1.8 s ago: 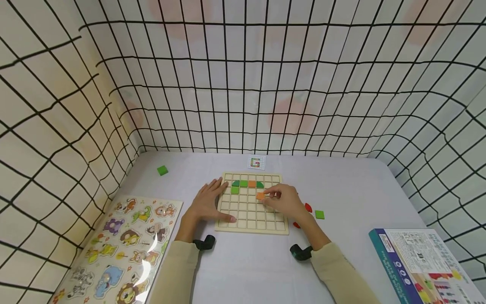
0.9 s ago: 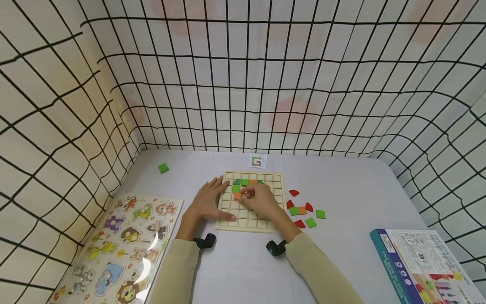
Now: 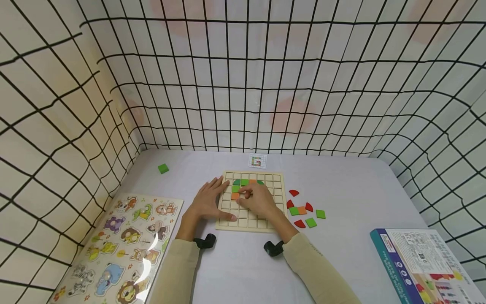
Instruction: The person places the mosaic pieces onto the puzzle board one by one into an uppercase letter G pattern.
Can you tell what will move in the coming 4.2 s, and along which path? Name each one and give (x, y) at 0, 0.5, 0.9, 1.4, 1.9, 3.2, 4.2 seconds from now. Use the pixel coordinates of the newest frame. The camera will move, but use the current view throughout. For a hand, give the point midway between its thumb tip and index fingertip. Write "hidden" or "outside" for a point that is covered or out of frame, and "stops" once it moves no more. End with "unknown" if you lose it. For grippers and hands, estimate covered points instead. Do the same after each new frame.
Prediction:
green square tile: (294, 211) (294, 211) (294, 211) (294, 211) (294, 211) (280, 201) (243, 202)
right hand: (241, 196) (249, 196) (271, 196) (292, 202) (299, 210) (284, 202) (247, 203)

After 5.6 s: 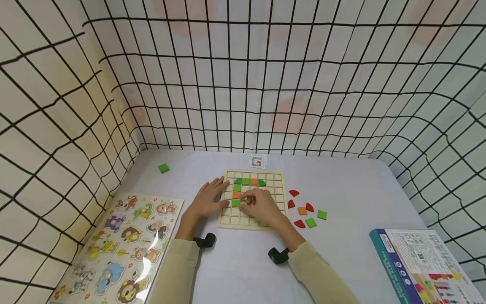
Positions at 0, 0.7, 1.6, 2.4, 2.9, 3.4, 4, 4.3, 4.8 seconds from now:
red quarter-circle tile: (291, 203) hidden (292, 203) (292, 200) (272, 201) (245, 205) (236, 210) stops
right hand: (244, 203) (287, 196) (297, 202) (296, 201) (275, 202) (249, 208) (240, 212) (240, 211) (247, 209)

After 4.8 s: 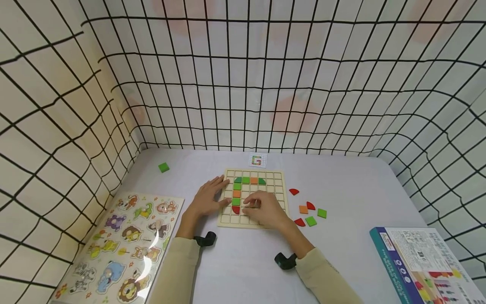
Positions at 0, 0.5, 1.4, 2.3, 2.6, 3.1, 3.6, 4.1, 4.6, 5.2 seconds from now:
green square tile: (322, 214) (322, 214) (323, 211) (317, 205) (306, 200) (285, 198) (265, 204) (251, 207) (245, 210) (245, 211)
right hand: (247, 207) (278, 201) (320, 208) (319, 206) (309, 201) (289, 200) (267, 205) (252, 209) stops

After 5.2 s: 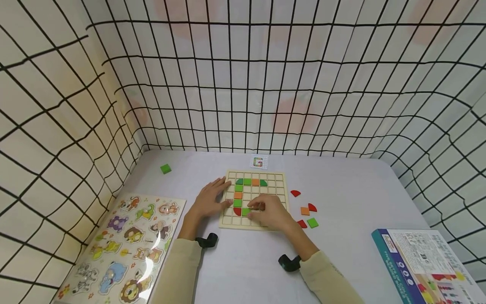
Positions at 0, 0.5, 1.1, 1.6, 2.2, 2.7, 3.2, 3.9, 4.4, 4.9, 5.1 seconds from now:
orange square tile: (305, 211) hidden hidden (306, 212) (305, 209) (295, 206) (275, 206) (258, 211) stops
right hand: (251, 211) (271, 206) (299, 207) (309, 210) (310, 210) (299, 207) (278, 207) (261, 212) (258, 214) (264, 210) (272, 207)

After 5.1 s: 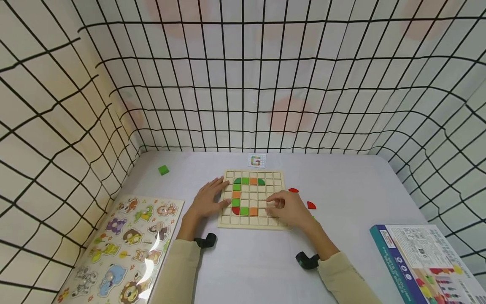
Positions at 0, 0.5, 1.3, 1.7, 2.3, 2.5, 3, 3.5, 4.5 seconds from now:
red quarter-circle tile: (311, 205) (311, 205) (311, 205) (305, 204) (303, 204) (300, 204) (288, 204) (270, 209) (263, 211)
right hand: (270, 206) (296, 203) (318, 203) (309, 204) (308, 205) (306, 205) (293, 206) (275, 210) (267, 211)

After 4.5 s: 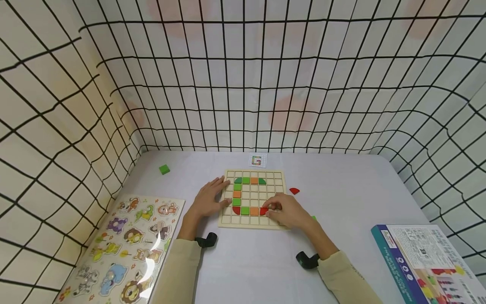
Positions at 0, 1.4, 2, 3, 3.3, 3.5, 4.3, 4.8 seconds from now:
green square tile: (314, 218) (314, 218) (314, 218) (296, 205) (284, 204) (278, 204) (263, 203) (263, 203)
right hand: (268, 210) (300, 203) (316, 218) (300, 207) (288, 205) (281, 205) (267, 203) (267, 203)

